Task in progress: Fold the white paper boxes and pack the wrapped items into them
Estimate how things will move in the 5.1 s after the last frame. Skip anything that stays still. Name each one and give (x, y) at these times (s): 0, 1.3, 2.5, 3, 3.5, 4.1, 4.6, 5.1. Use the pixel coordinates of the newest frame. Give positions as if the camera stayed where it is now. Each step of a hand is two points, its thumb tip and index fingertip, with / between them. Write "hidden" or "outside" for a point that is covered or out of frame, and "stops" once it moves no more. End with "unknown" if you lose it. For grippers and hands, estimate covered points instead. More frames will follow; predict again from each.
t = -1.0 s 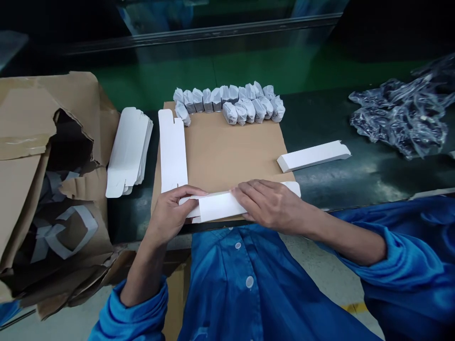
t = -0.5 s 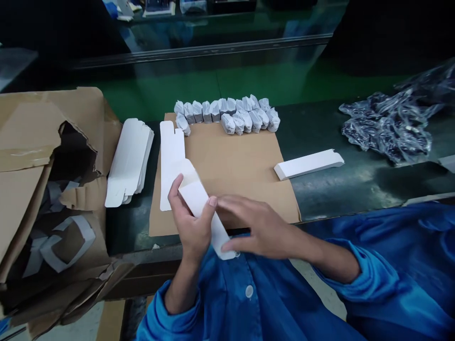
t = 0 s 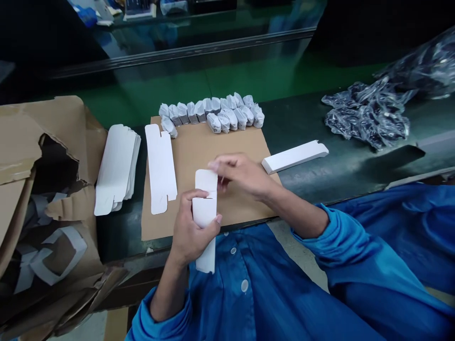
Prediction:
white paper box: (205, 220) (199, 227) (184, 208) (190, 209) (191, 209) (189, 208) (191, 210) (313, 164)
small gray wrapped item: (169, 127) (169, 127) (169, 127) (233, 162) (245, 170) (229, 199) hidden hidden
left hand: (215, 212)/(201, 194) (215, 207)/(191, 179) (159, 182)/(156, 172) (201, 215)/(208, 198) (216, 201)/(227, 190) (210, 209)/(221, 213) (217, 209)/(225, 195) (166, 179)/(150, 161)
right hand: (212, 162)/(211, 175) (200, 203)/(196, 203) (232, 152)/(231, 156) (235, 169)/(232, 157) (244, 176)/(242, 159) (239, 201)/(230, 190) (220, 199)/(214, 181) (298, 140)/(295, 132)

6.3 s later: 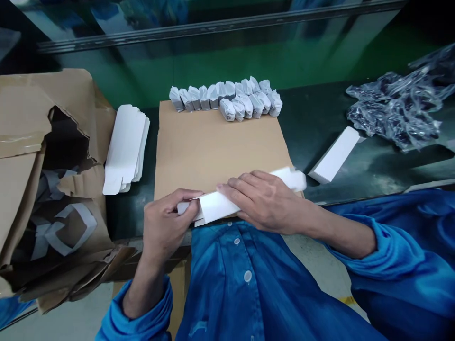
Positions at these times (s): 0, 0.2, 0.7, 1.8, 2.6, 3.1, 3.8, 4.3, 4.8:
white paper box: (240, 197) (240, 176) (212, 213) (219, 227) (205, 185) (200, 192) (208, 191) (207, 190) (202, 186)
small gray wrapped item: (227, 109) (227, 109) (227, 109) (227, 109) (219, 112) (217, 115) (224, 140) (256, 198) (237, 182)
left hand: (195, 199)/(200, 195) (180, 195)/(173, 172) (222, 197)/(203, 171) (228, 206)/(213, 177) (203, 188)/(200, 161) (219, 197)/(217, 181) (219, 200)/(244, 197) (217, 202)/(240, 206) (221, 194)/(238, 193)
right hand: (233, 205)/(218, 185) (238, 186)/(230, 164) (220, 201)/(207, 183) (221, 203)/(212, 197) (223, 120)/(215, 124) (221, 122)/(215, 115) (229, 150)/(231, 139) (267, 201)/(254, 191) (243, 191)/(242, 163)

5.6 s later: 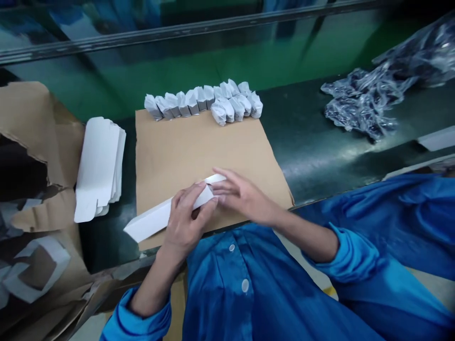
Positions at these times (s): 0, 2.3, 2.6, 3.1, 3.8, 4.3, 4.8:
white paper box: (174, 210) (339, 150) (339, 150) (339, 150) (339, 150) hidden hidden
white paper box: hidden (94, 159) (91, 168) (204, 208) (223, 205) (224, 202) (184, 189)
left hand: (204, 205)/(212, 199) (95, 189)/(99, 187) (105, 198)/(104, 192) (161, 214)/(161, 207) (185, 214)/(186, 204) (186, 210)/(188, 200) (205, 204)/(154, 179)

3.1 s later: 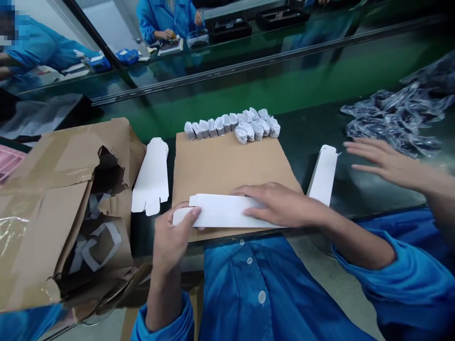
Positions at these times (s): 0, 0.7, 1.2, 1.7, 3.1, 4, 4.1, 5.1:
white paper box: (227, 210) (244, 210) (245, 208) (213, 192) (226, 229) (211, 210) stops
small gray wrapped item: (241, 134) (241, 134) (241, 134) (241, 134) (241, 134) (240, 133) (240, 129) (226, 156)
small gray wrapped item: (250, 133) (250, 133) (250, 133) (250, 133) (250, 133) hidden hidden (226, 142)
left hand: (195, 209)/(194, 206) (212, 213)/(213, 206) (212, 211)/(214, 203) (230, 204)/(192, 183) (239, 225)/(209, 189) (202, 184)/(191, 177) (194, 182)/(181, 174) (222, 178)/(225, 157)
right hand: (244, 216)/(235, 202) (251, 214)/(236, 195) (253, 213)/(240, 195) (235, 214)/(235, 187) (226, 203)/(223, 200) (240, 144)/(232, 140) (242, 139)/(233, 138) (238, 143)/(232, 142)

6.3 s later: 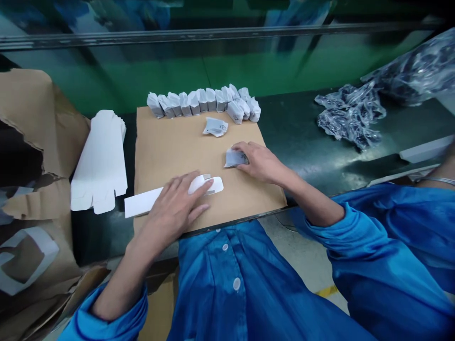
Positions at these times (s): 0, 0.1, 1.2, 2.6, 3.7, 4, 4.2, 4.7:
white paper box: (173, 196) (176, 195) (174, 199) (299, 142) stops
white paper box: hidden hidden hidden (231, 176) (214, 171) (196, 216) (195, 221) (198, 223)
left hand: (203, 200)/(208, 180) (202, 199)/(214, 190) (206, 196)/(212, 191) (238, 228)/(239, 204) (171, 221)/(150, 186) (204, 202)/(176, 176) (210, 211)/(187, 185) (213, 208)/(193, 190)
right hand: (240, 165)/(232, 149) (241, 166)/(233, 149) (213, 187)/(211, 165) (241, 179)/(235, 162) (219, 190)/(215, 165) (197, 217)/(187, 186) (198, 206)/(188, 201) (189, 199)/(188, 189)

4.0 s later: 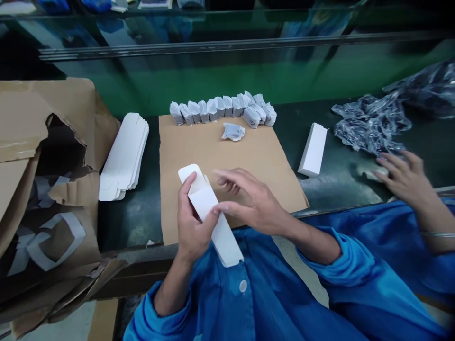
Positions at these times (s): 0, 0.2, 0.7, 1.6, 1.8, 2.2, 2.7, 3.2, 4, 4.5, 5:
white paper box: (211, 215) (211, 219) (214, 222) (206, 221) (207, 221) (203, 217) (202, 223) (206, 218) (218, 199) (205, 198) (201, 201)
small gray wrapped item: (233, 132) (233, 132) (233, 132) (233, 132) (233, 132) (233, 132) (233, 132) (233, 132) (233, 132) (246, 158) (248, 197)
left hand: (220, 202)/(195, 176) (224, 212)/(205, 185) (227, 209)/(209, 191) (218, 209)/(196, 193) (219, 209)/(197, 192) (216, 210)/(183, 190) (215, 216)/(184, 197) (223, 216)/(179, 192) (193, 186)/(177, 176) (224, 205)/(220, 182) (226, 206)/(237, 210)
right hand: (214, 215)/(206, 186) (216, 205)/(207, 200) (209, 198)/(207, 189) (208, 194)/(205, 188) (207, 193)/(205, 189) (212, 196)/(203, 195) (212, 211)/(197, 212) (220, 221)/(203, 195) (223, 181)/(209, 176) (248, 162)/(243, 153) (255, 200)/(243, 193)

